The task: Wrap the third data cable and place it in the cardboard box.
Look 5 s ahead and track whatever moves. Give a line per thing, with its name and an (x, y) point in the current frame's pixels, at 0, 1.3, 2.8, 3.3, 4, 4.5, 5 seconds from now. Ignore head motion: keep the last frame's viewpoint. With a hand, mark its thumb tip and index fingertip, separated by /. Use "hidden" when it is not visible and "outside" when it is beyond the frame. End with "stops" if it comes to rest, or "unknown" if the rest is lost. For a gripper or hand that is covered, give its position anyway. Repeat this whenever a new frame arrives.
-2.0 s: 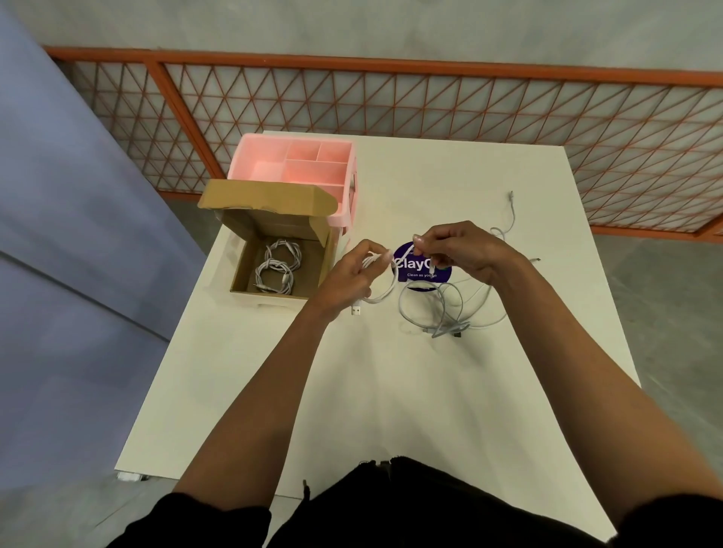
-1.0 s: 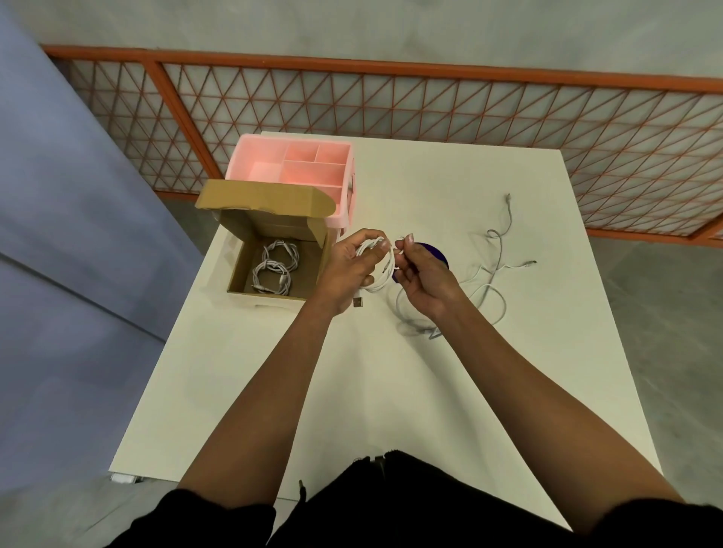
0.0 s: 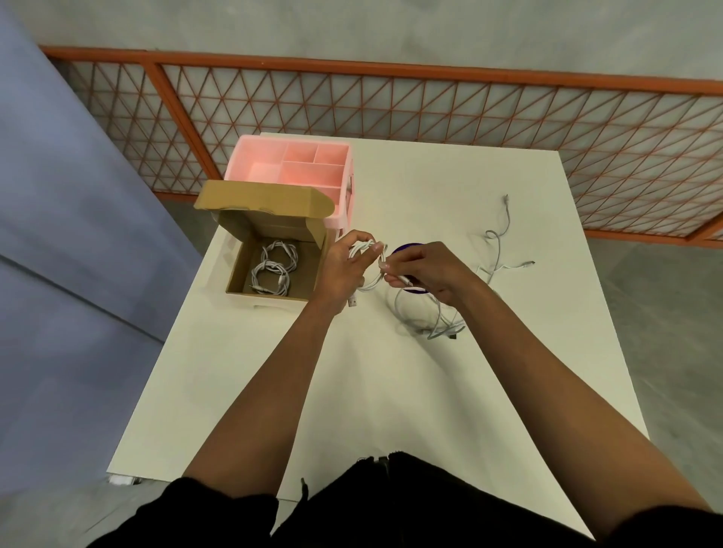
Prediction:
white data cable: (368, 267) (372, 274) (376, 267) (373, 274) (389, 260) stops
left hand: (387, 238)/(378, 244) (382, 256)/(377, 257) (388, 248)/(386, 251) (375, 250)/(377, 255) (382, 260)/(380, 270) (388, 263)/(385, 267) (389, 271)/(387, 270)
right hand: (383, 269)/(385, 268) (400, 256)/(400, 267) (402, 257)/(393, 264) (391, 265)/(386, 267) (402, 264)/(395, 262) stops

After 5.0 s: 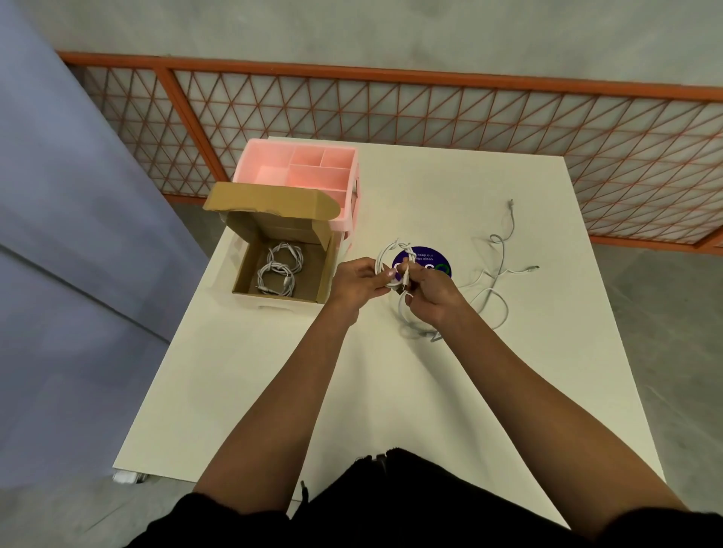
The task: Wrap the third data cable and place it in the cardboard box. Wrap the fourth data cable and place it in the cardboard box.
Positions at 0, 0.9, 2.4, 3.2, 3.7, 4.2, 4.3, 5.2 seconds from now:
white data cable: (394, 264) (343, 286) (292, 269) (299, 275) stops
white data cable: (480, 306) (480, 306) (480, 306) (435, 316) (412, 258) (406, 239) (404, 243) (400, 261)
left hand: (393, 274)/(391, 272) (331, 284)/(327, 286) (302, 261)/(296, 256) (406, 319)/(396, 311) (380, 237)/(362, 246) (347, 241)/(360, 254) (346, 231)/(360, 249) (372, 247)/(392, 251)
right hand: (404, 268)/(402, 265) (353, 283)/(363, 282) (345, 276)/(334, 277) (427, 286)/(419, 285) (413, 224)/(410, 219) (426, 209)/(432, 203) (428, 227)/(437, 208) (400, 266)/(396, 289)

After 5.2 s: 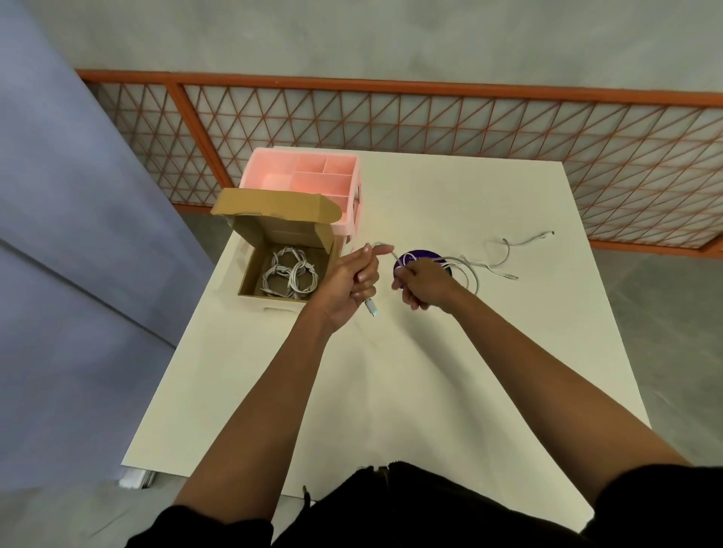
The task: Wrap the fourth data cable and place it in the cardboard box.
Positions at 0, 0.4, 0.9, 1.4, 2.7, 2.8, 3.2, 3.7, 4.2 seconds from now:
white data cable: (400, 261) (383, 293) (384, 260) (378, 254) (381, 253) (374, 252) (364, 238) (364, 230) (370, 260)
left hand: (372, 248)/(392, 251) (352, 254)/(356, 243) (371, 256)/(397, 267) (365, 249)/(379, 261) (370, 253)/(381, 265) (366, 250)/(386, 271) (334, 220)/(339, 243) (340, 237)/(338, 262) (362, 241)/(352, 261)
right hand: (400, 267)/(396, 289) (383, 299)/(386, 322) (377, 227)/(388, 254) (385, 222)/(391, 225) (388, 221)/(392, 228) (396, 222)/(395, 221) (430, 254)/(433, 256) (440, 190)/(438, 194) (398, 238)/(401, 216)

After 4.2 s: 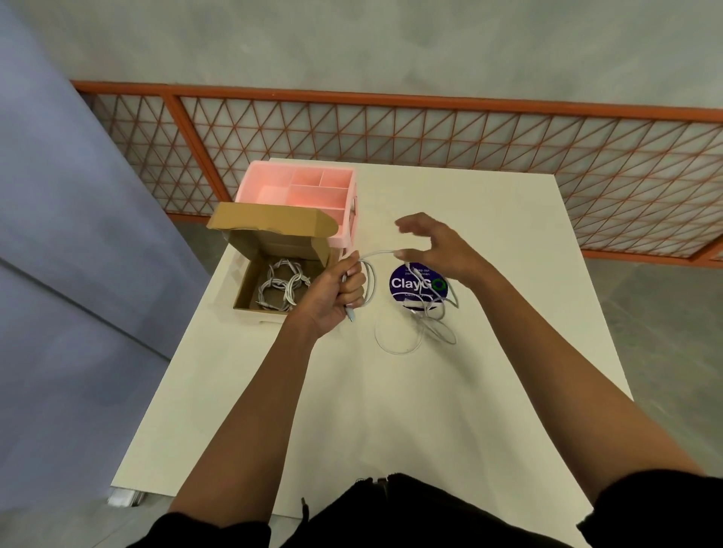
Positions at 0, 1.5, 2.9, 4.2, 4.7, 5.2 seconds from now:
white data cable: (366, 276) (376, 273) (361, 267) (389, 284) (383, 280) (391, 281)
left hand: (358, 256)/(348, 276) (361, 247)/(353, 269) (363, 238)/(367, 226) (386, 261)/(391, 279) (382, 257)/(369, 273) (386, 263)/(381, 277)
right hand: (394, 253)/(396, 230) (379, 246)/(395, 261) (387, 276)/(379, 292) (389, 235)/(403, 253) (390, 244)/(389, 278) (400, 220)/(403, 235)

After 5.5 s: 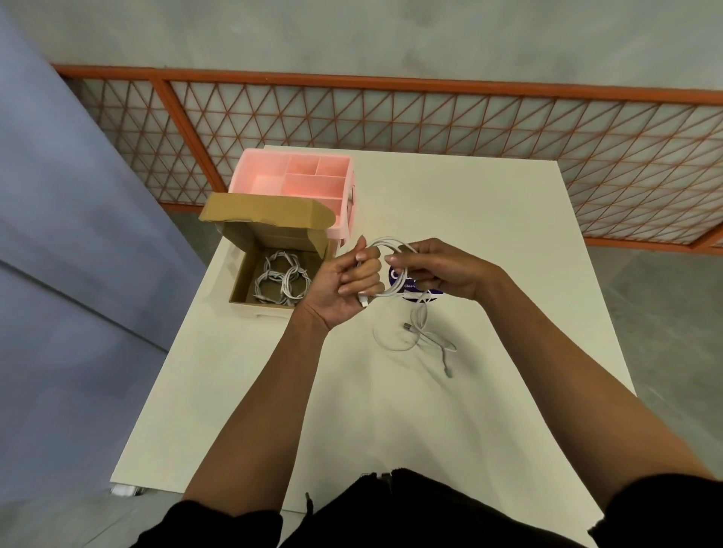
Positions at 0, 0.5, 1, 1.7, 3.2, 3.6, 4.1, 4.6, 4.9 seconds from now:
white data cable: (386, 267) (392, 259) (379, 262) (358, 238) (370, 258) (387, 267) (386, 273) (381, 269) (377, 272)
left hand: (376, 243)/(374, 262) (369, 239)/(375, 256) (360, 240)/(355, 259) (335, 220)/(345, 231) (363, 239)/(385, 240) (374, 241)/(375, 263) (380, 245)/(375, 269) (366, 238)/(372, 260) (366, 241)/(374, 263)
right hand: (384, 263)/(397, 274) (388, 231)/(412, 253) (408, 230)/(406, 239) (420, 248)/(412, 283) (397, 243)/(393, 266) (443, 189)/(430, 206) (392, 247)/(390, 249) (388, 276)/(376, 251) (388, 286)/(388, 272)

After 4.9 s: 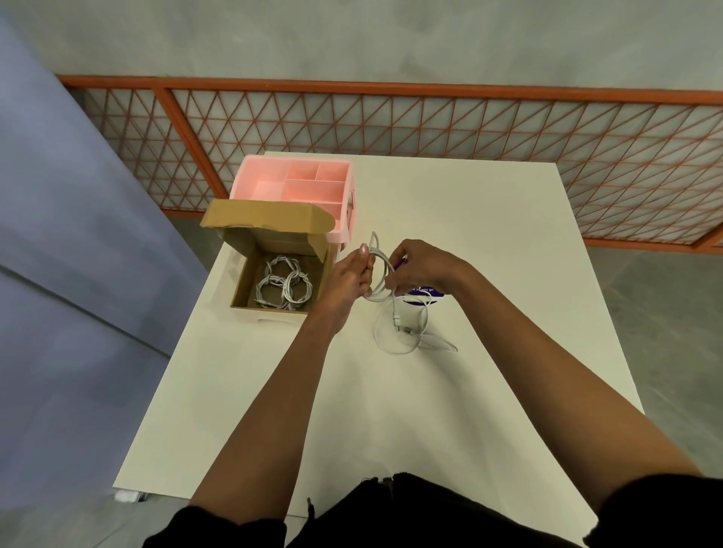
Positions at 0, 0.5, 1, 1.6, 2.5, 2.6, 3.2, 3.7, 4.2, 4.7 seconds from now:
white data cable: (377, 276) (364, 270) (364, 274) (365, 285) (375, 293) (377, 293) (367, 278) (360, 274) (366, 279) (373, 281)
left hand: (366, 245)/(374, 267) (348, 245)/(357, 264) (350, 249)/(358, 270) (359, 256)/(362, 278) (370, 264)/(372, 286) (375, 261)/(374, 285) (377, 255)/(375, 260) (364, 249)/(366, 251) (370, 257)/(373, 257) (376, 258)/(378, 257)
right hand: (388, 289)/(388, 276) (386, 239)/(375, 251) (408, 193)/(409, 205) (380, 289)/(387, 289) (399, 263)/(395, 269) (399, 259)/(395, 268) (419, 236)/(429, 245) (425, 246)/(410, 246) (415, 239)/(409, 240) (382, 268)/(380, 268)

